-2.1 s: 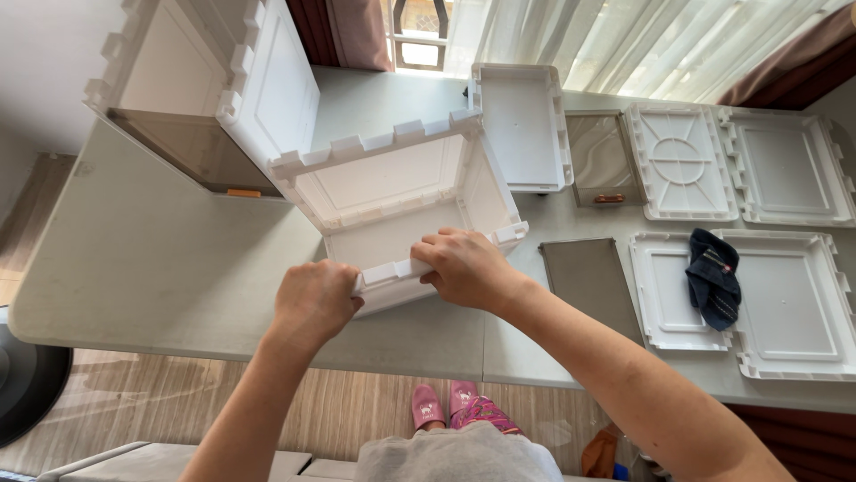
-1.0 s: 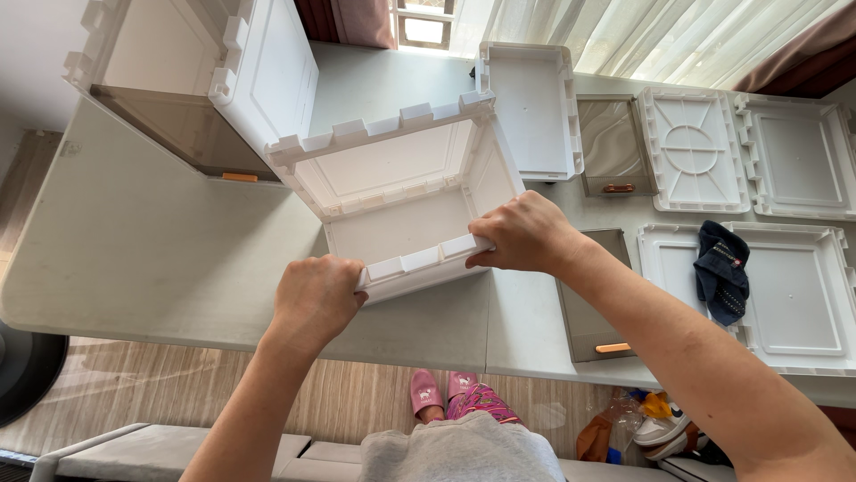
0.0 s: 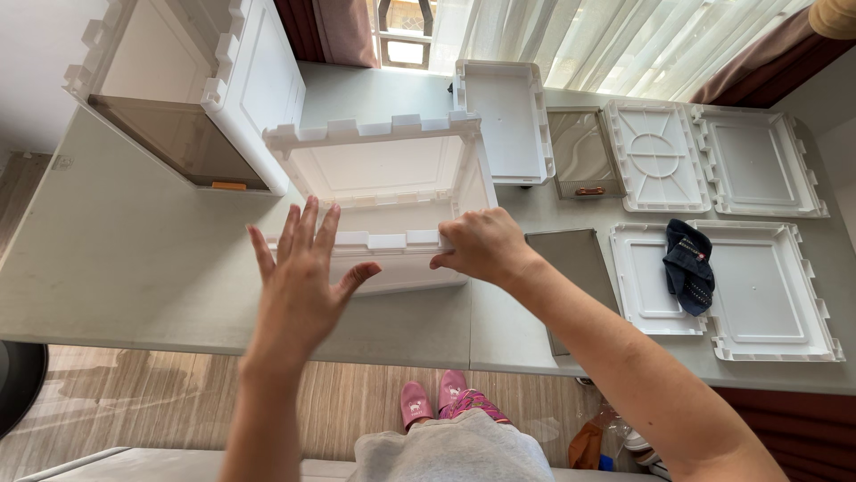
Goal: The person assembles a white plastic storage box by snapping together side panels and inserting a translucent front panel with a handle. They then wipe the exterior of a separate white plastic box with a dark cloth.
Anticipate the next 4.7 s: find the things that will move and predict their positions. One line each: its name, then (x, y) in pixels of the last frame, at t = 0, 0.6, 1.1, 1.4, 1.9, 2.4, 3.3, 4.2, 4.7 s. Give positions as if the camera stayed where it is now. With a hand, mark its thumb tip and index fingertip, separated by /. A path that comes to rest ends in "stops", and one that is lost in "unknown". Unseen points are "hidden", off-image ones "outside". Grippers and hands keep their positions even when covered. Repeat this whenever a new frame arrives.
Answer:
white plastic storage box frame: (381, 208) (387, 209) (378, 214) (383, 213) (408, 202) (414, 192) (415, 188) stops
left hand: (379, 271)/(334, 206) (433, 317)/(383, 246) (443, 322)/(377, 248) (436, 307)/(376, 243) (393, 245)/(371, 202) (369, 208)/(368, 179) stops
right hand: (432, 270)/(458, 251) (398, 283)/(398, 236) (475, 263)/(454, 235) (468, 268)/(459, 252) (435, 278)/(440, 259) (409, 284)/(415, 264) (420, 278)/(424, 271) (436, 218)/(435, 185) (437, 225)/(434, 174)

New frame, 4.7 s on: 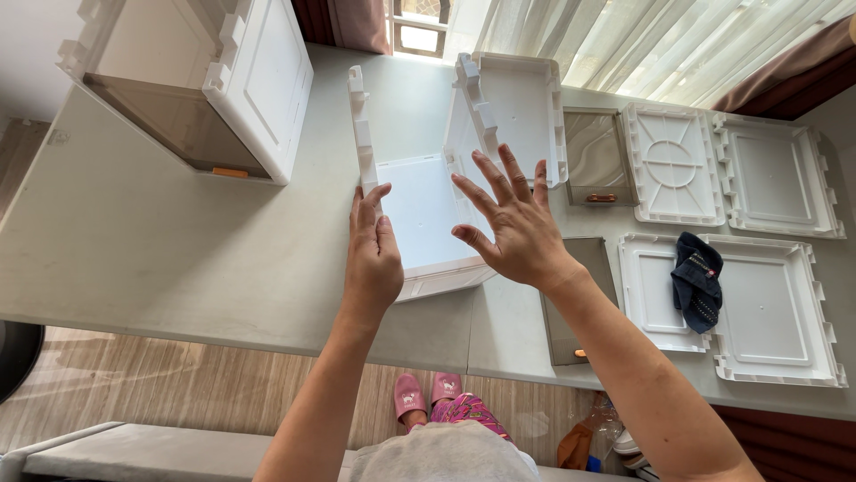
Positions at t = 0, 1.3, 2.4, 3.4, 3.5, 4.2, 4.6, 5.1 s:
white plastic storage box frame: (428, 190) (435, 202) (379, 225) (389, 195) (390, 196) (386, 195) (389, 193) (395, 199)
left hand: (381, 218)/(389, 184) (368, 301)/(327, 264) (364, 321)/(331, 280) (326, 253)/(323, 240) (326, 253)/(319, 236) (328, 267)/(319, 249) (328, 268)/(320, 251) (316, 259)/(303, 231)
right hand: (454, 234)/(453, 179) (523, 264)/(497, 224) (379, 310)/(382, 270) (352, 258)/(359, 234) (371, 255)/(370, 228) (453, 249)/(457, 195) (458, 245)/(455, 198) (460, 261)/(450, 218)

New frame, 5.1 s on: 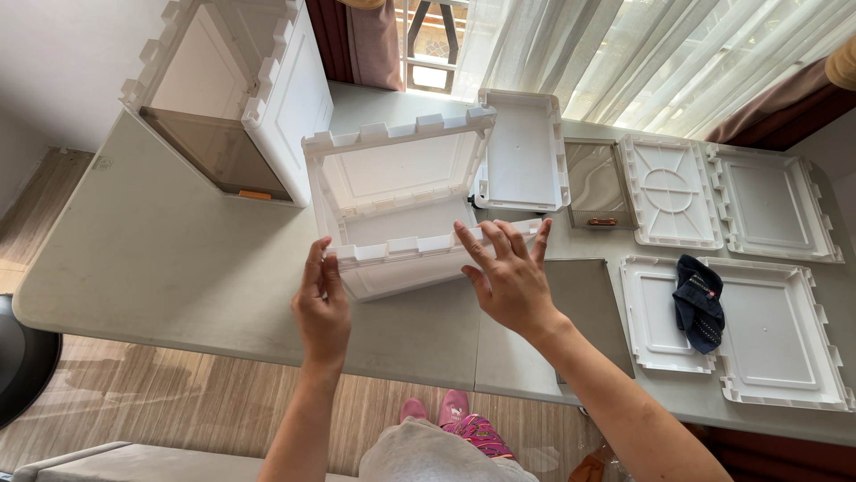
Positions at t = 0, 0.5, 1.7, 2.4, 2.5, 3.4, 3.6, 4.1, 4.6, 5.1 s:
white plastic storage box frame: (408, 208) (406, 214) (405, 234) (412, 221) (413, 215) (425, 198) stops
translucent panel with orange handle: (586, 305) (586, 305) (586, 305) (586, 305) (586, 305) (586, 305) (586, 305) (586, 305) (577, 314) (604, 295)
left hand: (335, 263)/(325, 237) (301, 244)/(297, 221) (400, 297)/(337, 278) (437, 306)/(373, 259) (427, 298)/(369, 248) (364, 264)/(323, 240) (467, 275)/(425, 234) (563, 303)/(545, 283) (547, 331)/(523, 313) (573, 315)/(546, 297)
right hand: (465, 267)/(456, 227) (464, 283)/(439, 255) (514, 223)/(512, 199) (501, 243)/(503, 217) (497, 245)/(502, 218) (509, 270)/(526, 229) (550, 287)/(557, 259) (613, 331)/(615, 318) (604, 338)/(605, 319) (631, 315)/(630, 301)

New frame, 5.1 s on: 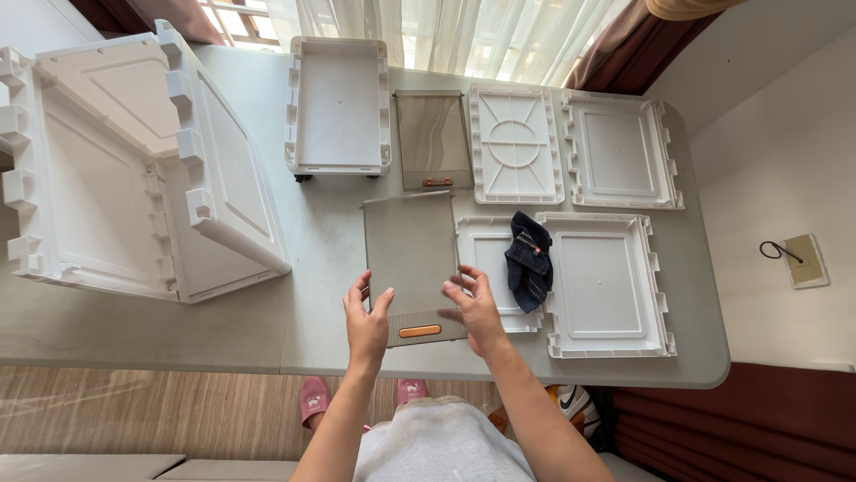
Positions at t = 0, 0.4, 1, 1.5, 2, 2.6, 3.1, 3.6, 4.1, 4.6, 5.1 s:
white plastic storage box frame: (140, 174) (140, 174) (140, 174) (140, 174) (140, 174) (149, 187) (151, 186) (153, 183) stops
translucent panel with orange handle: (415, 268) (399, 252) (299, 308) (226, 345) (229, 329) (236, 329) (235, 329) (233, 328) (230, 325) (232, 332) (230, 334)
left hand: (389, 291)/(369, 273) (355, 285)/(350, 265) (225, 327)/(250, 311) (122, 345)/(126, 323) (118, 308)/(68, 279) (106, 284)/(59, 248) (114, 288)/(61, 248) (116, 288)/(64, 248) (118, 302)/(78, 246) (115, 300)/(86, 247) (116, 287)/(89, 245)
right hand: (448, 285)/(460, 269) (452, 267)/(449, 247) (368, 271)/(353, 268) (292, 294)/(282, 295) (290, 287)/(282, 293) (297, 286)/(293, 296) (294, 284)/(290, 295) (293, 285)/(291, 294) (290, 284)/(288, 293) (294, 297)/(290, 304) (293, 296)/(289, 303)

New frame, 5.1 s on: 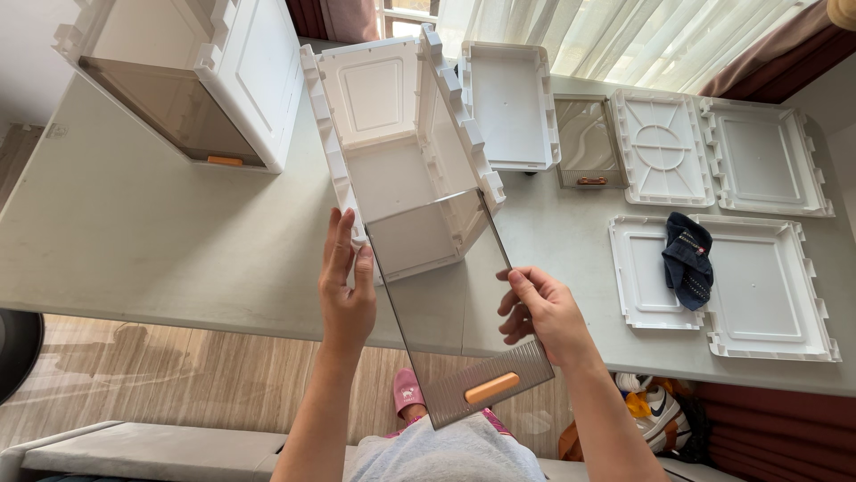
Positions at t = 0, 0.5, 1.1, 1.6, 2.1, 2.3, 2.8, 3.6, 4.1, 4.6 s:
white plastic storage box frame: (396, 158) (403, 160) (402, 155) (402, 157) (399, 155) (399, 152) (400, 154) (402, 154) (394, 140) (396, 130)
translucent panel with orange handle: (455, 305) (441, 245) (435, 234) (422, 207) (407, 170) (404, 160) (402, 151) (403, 147) (386, 79) (386, 79)
left hand: (364, 252)/(350, 212) (413, 282)/(355, 210) (442, 364)/(381, 248) (434, 310)/(378, 241) (416, 261)/(346, 219) (413, 246)/(342, 204) (409, 234)/(341, 195) (390, 236)/(345, 200) (370, 210)/(337, 168) (354, 190)/(329, 152)
right hand: (516, 274)/(499, 281) (494, 215)/(514, 198) (489, 204)/(502, 184) (481, 215)/(486, 185) (492, 207)/(488, 186) (494, 208)/(487, 188) (477, 225)/(490, 194) (467, 208)/(487, 166) (445, 202)/(465, 161) (440, 195)/(463, 154)

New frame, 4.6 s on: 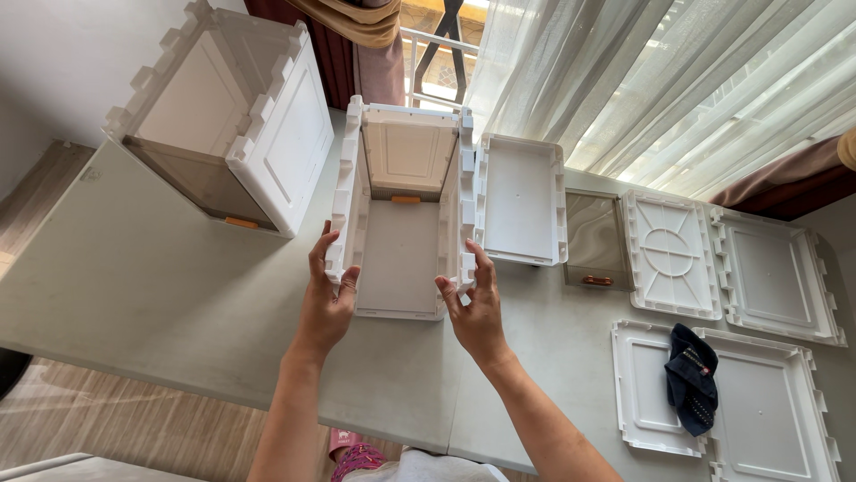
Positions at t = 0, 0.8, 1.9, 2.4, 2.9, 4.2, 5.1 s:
translucent panel with orange handle: (408, 163) (408, 163) (399, 216) (397, 263) (399, 280) (371, 326) (374, 354)
left hand: (355, 270)/(337, 233) (362, 275)/(343, 241) (358, 279)/(339, 244) (355, 278)/(339, 246) (352, 276)/(334, 244) (350, 281)/(331, 242) (351, 329)/(351, 287)
right hand: (439, 281)/(466, 245) (415, 173)/(426, 142) (405, 192)/(398, 176) (406, 229)/(384, 211) (405, 216)/(382, 200) (372, 229)/(365, 238) (452, 258)/(441, 239)

